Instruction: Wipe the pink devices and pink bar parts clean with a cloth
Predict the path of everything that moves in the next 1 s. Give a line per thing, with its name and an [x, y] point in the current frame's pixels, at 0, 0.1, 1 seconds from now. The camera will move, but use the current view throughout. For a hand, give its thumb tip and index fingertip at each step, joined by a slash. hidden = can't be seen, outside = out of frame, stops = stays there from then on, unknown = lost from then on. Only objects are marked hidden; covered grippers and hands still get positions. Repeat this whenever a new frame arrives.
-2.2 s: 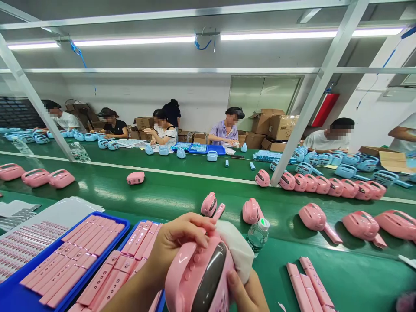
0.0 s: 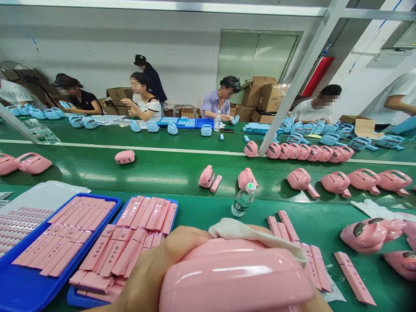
pink device with handle and cartoon print: [234, 282] [230, 265] [218, 243]
white wiping cloth: [254, 234] [241, 214] [252, 214]
right hand: [259, 279]/[233, 238] [251, 303]/[226, 234] [243, 240]/[222, 211]

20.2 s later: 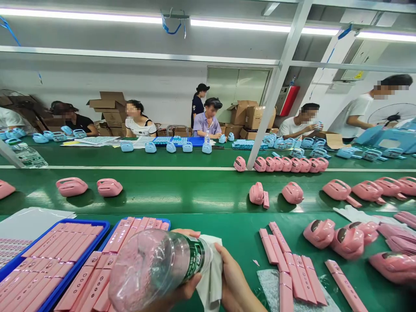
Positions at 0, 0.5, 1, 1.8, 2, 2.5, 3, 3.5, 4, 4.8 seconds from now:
white wiping cloth: [211, 276] [214, 280] [219, 270] [213, 276] [212, 278] [213, 279] [207, 285] [207, 280] [217, 275] [257, 207]
clear plastic bottle with green label: [197, 253] [167, 274] [171, 244] [159, 226] [159, 226] [162, 225] [170, 223] [175, 226] [163, 223] [233, 220]
right hand: [211, 242]/[202, 243] [215, 242]/[200, 239] [222, 234]/[205, 236] [219, 236]/[200, 240] [220, 237]/[202, 240] [222, 236]/[204, 239] [216, 237]/[202, 236] [216, 240]/[203, 237] [231, 234]/[207, 234] [249, 205]/[252, 208]

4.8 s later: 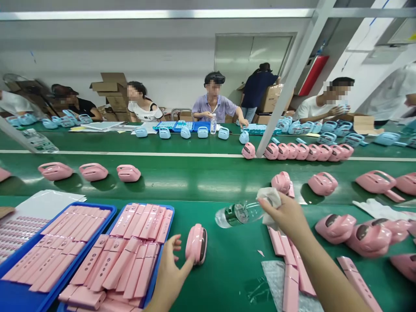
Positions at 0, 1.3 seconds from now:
white wiping cloth: [268, 202] [217, 221]
left hand: [197, 250]/[184, 236] [210, 271]/[202, 218]
right hand: [258, 199]/[262, 202] [210, 253]/[205, 206]

